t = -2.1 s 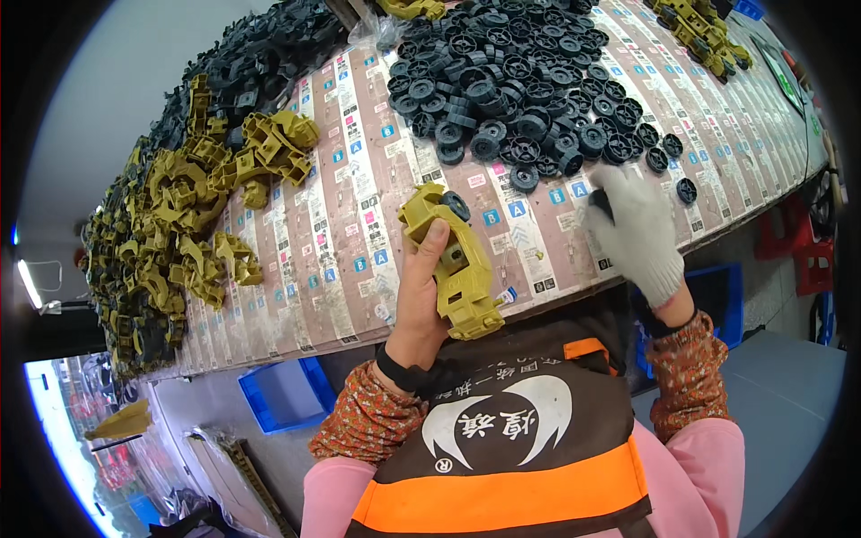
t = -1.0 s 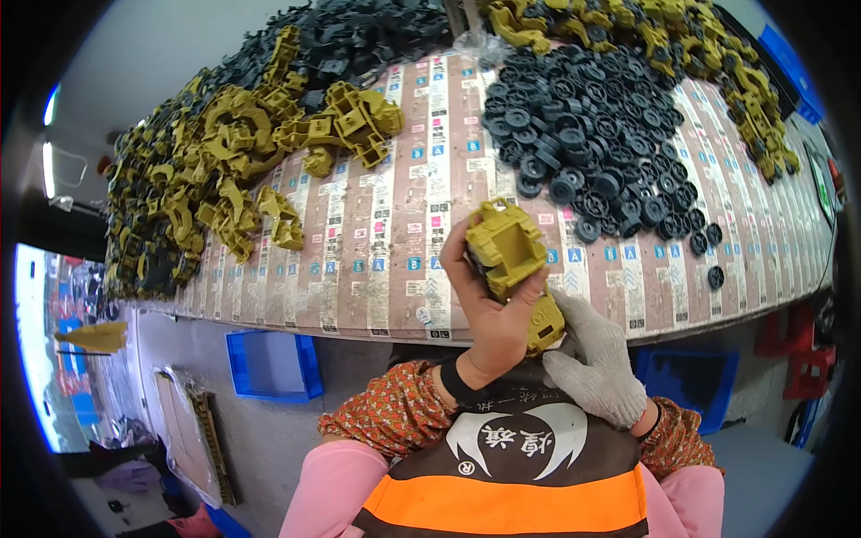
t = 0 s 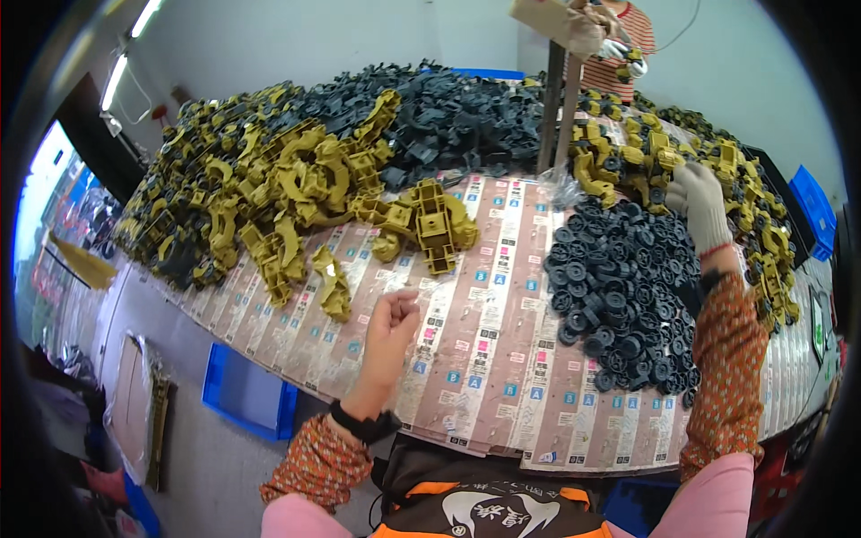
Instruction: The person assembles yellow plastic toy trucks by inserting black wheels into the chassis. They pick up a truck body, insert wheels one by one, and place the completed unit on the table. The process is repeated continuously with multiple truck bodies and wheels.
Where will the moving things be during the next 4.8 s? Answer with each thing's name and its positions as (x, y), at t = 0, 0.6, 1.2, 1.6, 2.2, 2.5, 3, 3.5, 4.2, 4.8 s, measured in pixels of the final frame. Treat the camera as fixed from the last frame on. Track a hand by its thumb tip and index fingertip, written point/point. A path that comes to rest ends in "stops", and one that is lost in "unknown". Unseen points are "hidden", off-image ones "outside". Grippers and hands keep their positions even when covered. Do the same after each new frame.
yellow toy truck body: (433, 226) (448, 237) (468, 327) (486, 366) (497, 397) (518, 420) (536, 437) (546, 435) (539, 428) (529, 405)
black plastic wheel: hidden hidden hidden hidden hidden (590, 417) (572, 412) (571, 434) (565, 399) (541, 362)
black plastic wheel: hidden hidden hidden hidden hidden hidden hidden hidden (649, 371) (561, 441)
left hand: (417, 315)/(413, 293) (461, 238)/(432, 218) (436, 310)/(468, 317) (458, 349)/(488, 340) (488, 376)/(507, 369) (504, 390)/(522, 397) (544, 428)/(538, 393) (554, 448)/(546, 400) (554, 414)/(547, 387) (537, 388)/(529, 371)
right hand: (675, 165)/(675, 165) (660, 396)/(663, 373) (629, 352)/(628, 347) (617, 378)/(623, 368) (588, 436)/(595, 416) (585, 432)/(596, 402) (581, 424)/(579, 395) (569, 444)/(579, 410) (649, 388)/(651, 373) (559, 454)/(566, 436)

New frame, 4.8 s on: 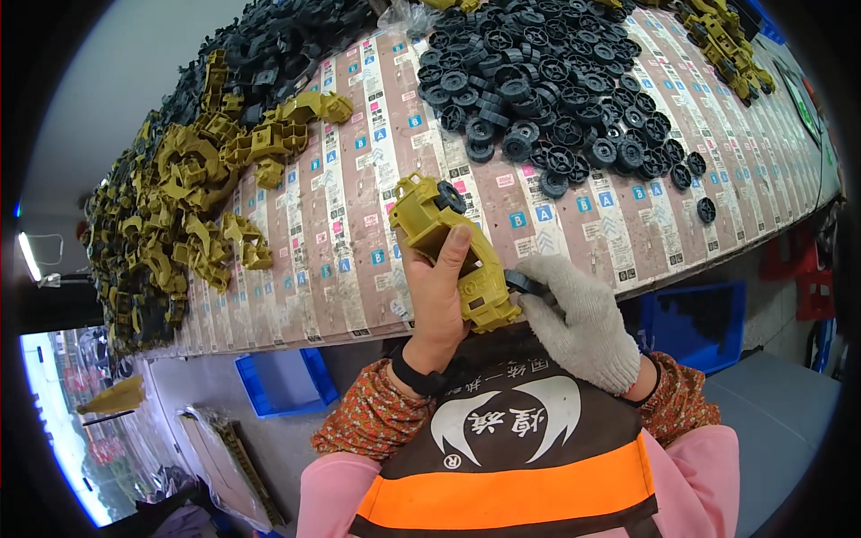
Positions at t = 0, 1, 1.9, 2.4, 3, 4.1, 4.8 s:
yellow toy truck body: (453, 253) (506, 295) (467, 266) (483, 280) (505, 281) (444, 254) (451, 259)
black plastic wheel: (553, 184) (553, 184) (556, 182) (528, 212) (535, 254) (439, 189) (457, 197)
black plastic wheel: hidden hidden hidden hidden hidden (515, 264) (512, 285)
left hand: (457, 228)/(447, 214) (522, 299)/(503, 210) (461, 234)/(466, 216) (485, 248)/(483, 226) (528, 282)/(485, 210) (425, 218)/(438, 209) (464, 243)/(408, 197)
right hand: (529, 299)/(526, 274) (557, 281)/(544, 216) (578, 162)/(571, 142) (534, 225)/(531, 204) (537, 265)/(532, 230) (526, 277)/(522, 252) (528, 303)/(505, 271)

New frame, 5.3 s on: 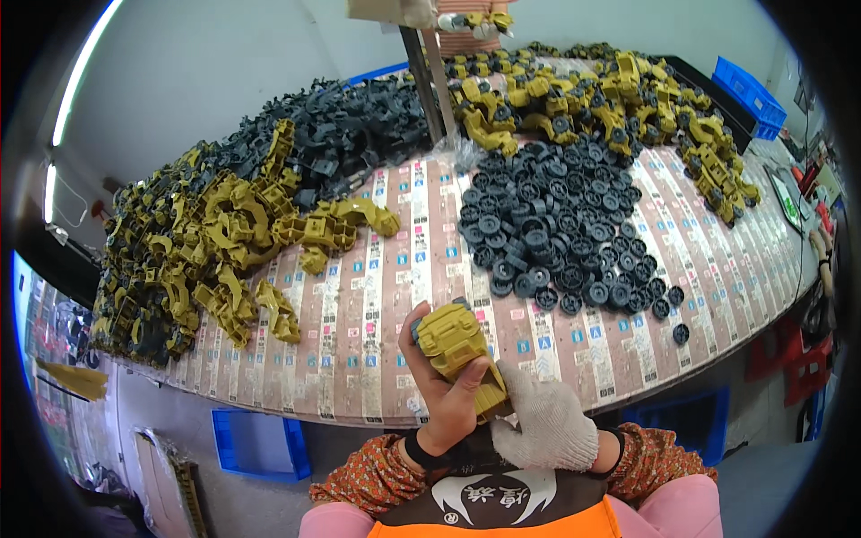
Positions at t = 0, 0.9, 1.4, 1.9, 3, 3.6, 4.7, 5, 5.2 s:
yellow toy truck body: (363, 215) (363, 215) (382, 228) (376, 266) (491, 390) (484, 391) (465, 376) (465, 376) (478, 380)
black plastic wheel: hidden hidden hidden (516, 254) (518, 362) (501, 345) (466, 325) (467, 328) (490, 341)
black plastic wheel: hidden hidden hidden hidden (548, 299) (549, 298) (513, 393) (510, 405) hidden
left hand: (486, 355)/(419, 306) (327, 277)/(320, 258) (388, 238)/(397, 216) (362, 237)/(378, 230) (508, 390)/(483, 343) (500, 369)/(482, 337) (464, 348)/(454, 334) (472, 354)/(448, 331) (494, 368)/(461, 330)
right hand: (498, 423)/(500, 362) (508, 110)/(511, 108) (525, 256)/(514, 233) (523, 267)/(527, 261) (524, 376)/(517, 344) (556, 294)/(564, 288) (517, 403)/(511, 381) (517, 423)/(507, 394) (523, 427)/(511, 401)

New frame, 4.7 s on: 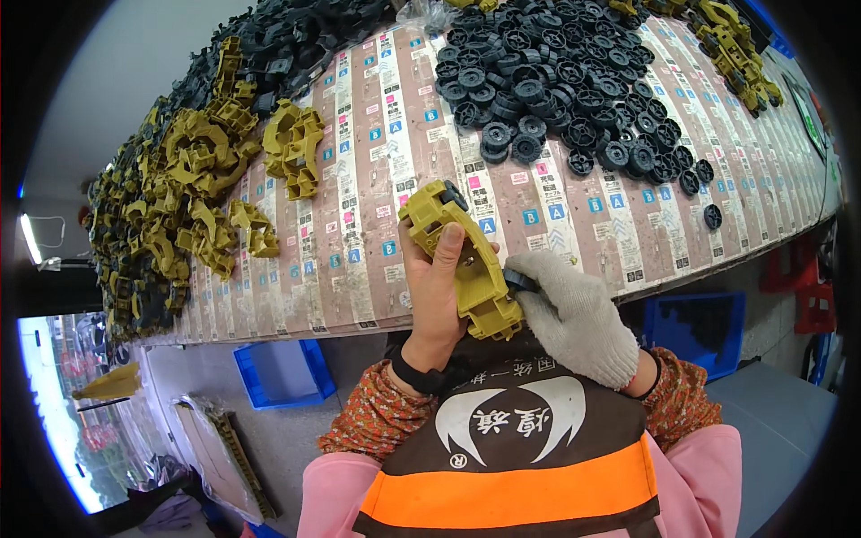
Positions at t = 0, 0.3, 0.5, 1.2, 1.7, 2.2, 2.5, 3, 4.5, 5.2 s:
yellow toy truck body: (461, 261) (463, 261) (478, 265) (545, 258) (551, 246) (520, 263) (523, 278) (531, 287) (456, 248) (451, 251)
black plastic wheel: (455, 196) (456, 201) (487, 213) hidden hidden hidden hidden hidden hidden hidden
black plastic wheel: (712, 217) (712, 217) (712, 217) (712, 217) (712, 217) (711, 217) (623, 228) (559, 243) (450, 190) hidden
left hand: (454, 226)/(442, 211) (465, 232)/(435, 208) (495, 248)/(449, 204) (488, 256)/(490, 187) (512, 231)/(498, 183) (500, 228)/(515, 211) (528, 254)/(521, 219) (544, 277)/(509, 216) (448, 219)/(440, 199) (488, 248)/(379, 218)
right hand: (528, 292)/(519, 264) (530, 316)/(515, 280) (538, 322)/(521, 289) (584, 273)/(589, 252) (590, 296)/(587, 282) (710, 215)/(717, 210) (628, 234)/(630, 216) (570, 266)/(568, 231) (531, 282)/(523, 256) (530, 303)/(510, 256)

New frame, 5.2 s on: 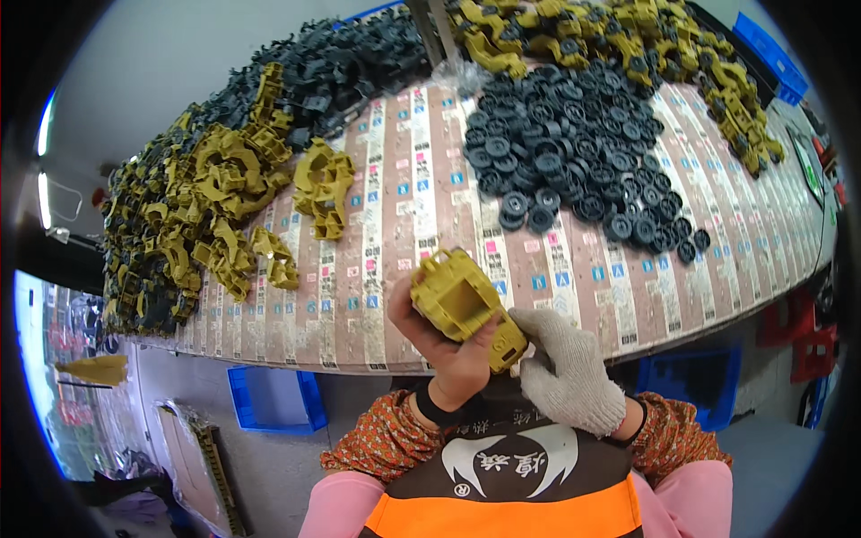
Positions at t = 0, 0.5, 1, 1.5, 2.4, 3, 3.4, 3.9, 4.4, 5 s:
yellow toy truck body: (468, 309) (457, 215) outside hidden hidden hidden hidden hidden hidden hidden
yellow toy truck body: (309, 172) (309, 172) (309, 172) (315, 172) (358, 263) (456, 332) (495, 347) (503, 340) (497, 335) (452, 314)
black plastic wheel: (541, 218) (541, 218) hidden hidden (529, 214) (540, 286) (526, 312) (534, 310) (528, 312) (457, 265)
left hand: (500, 309)/(407, 273) (461, 232)/(395, 190) (304, 257)/(294, 242) (322, 175)/(301, 169) (326, 233)/(371, 217) (436, 297)/(473, 296) (508, 337)/(485, 293) (525, 348)/(490, 292) (515, 347)/(484, 288) (446, 283)/(453, 273)
right hand: (531, 359)/(517, 316) (482, 280)/(500, 225) outside (529, 107)/(522, 81) (552, 231)/(544, 219) (553, 302)/(547, 276) (534, 324)/(523, 287) (539, 326)/(537, 290) (539, 317)/(523, 290) (534, 238)/(523, 212)

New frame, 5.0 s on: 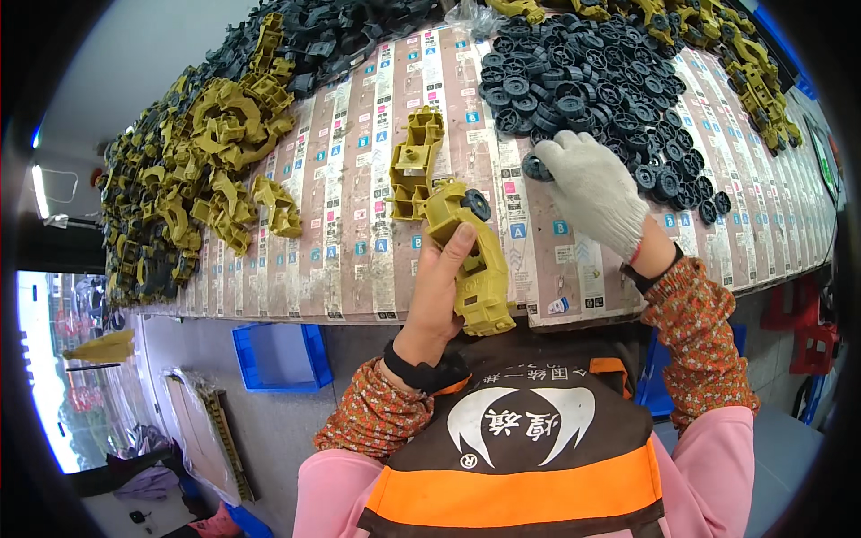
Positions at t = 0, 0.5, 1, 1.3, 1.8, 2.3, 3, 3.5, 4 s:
yellow toy truck body: (470, 258) (472, 252) (494, 255) (527, 273) (490, 254) (509, 306) (500, 291) (517, 307) (520, 305)
black plastic wheel: (549, 157) (528, 293) (535, 305) hidden hidden hidden hidden hidden hidden
black plastic wheel: (534, 167) (534, 167) (534, 167) (534, 167) (536, 166) (531, 195) (559, 249) (555, 250) (559, 244)
left hand: (464, 224)/(470, 215) (467, 223)/(469, 213) (519, 260)/(463, 205) (552, 309)/(502, 239) (507, 246)/(463, 197) (522, 289)/(517, 247) (505, 252)/(487, 208) (531, 276)/(508, 223) (537, 278)/(510, 223)
right hand: (557, 182)/(545, 155) (535, 312)/(525, 269) (548, 324)/(540, 276) (546, 327)/(534, 285) (546, 195)/(541, 175) (533, 214)/(524, 185) (560, 263)/(552, 231) stops

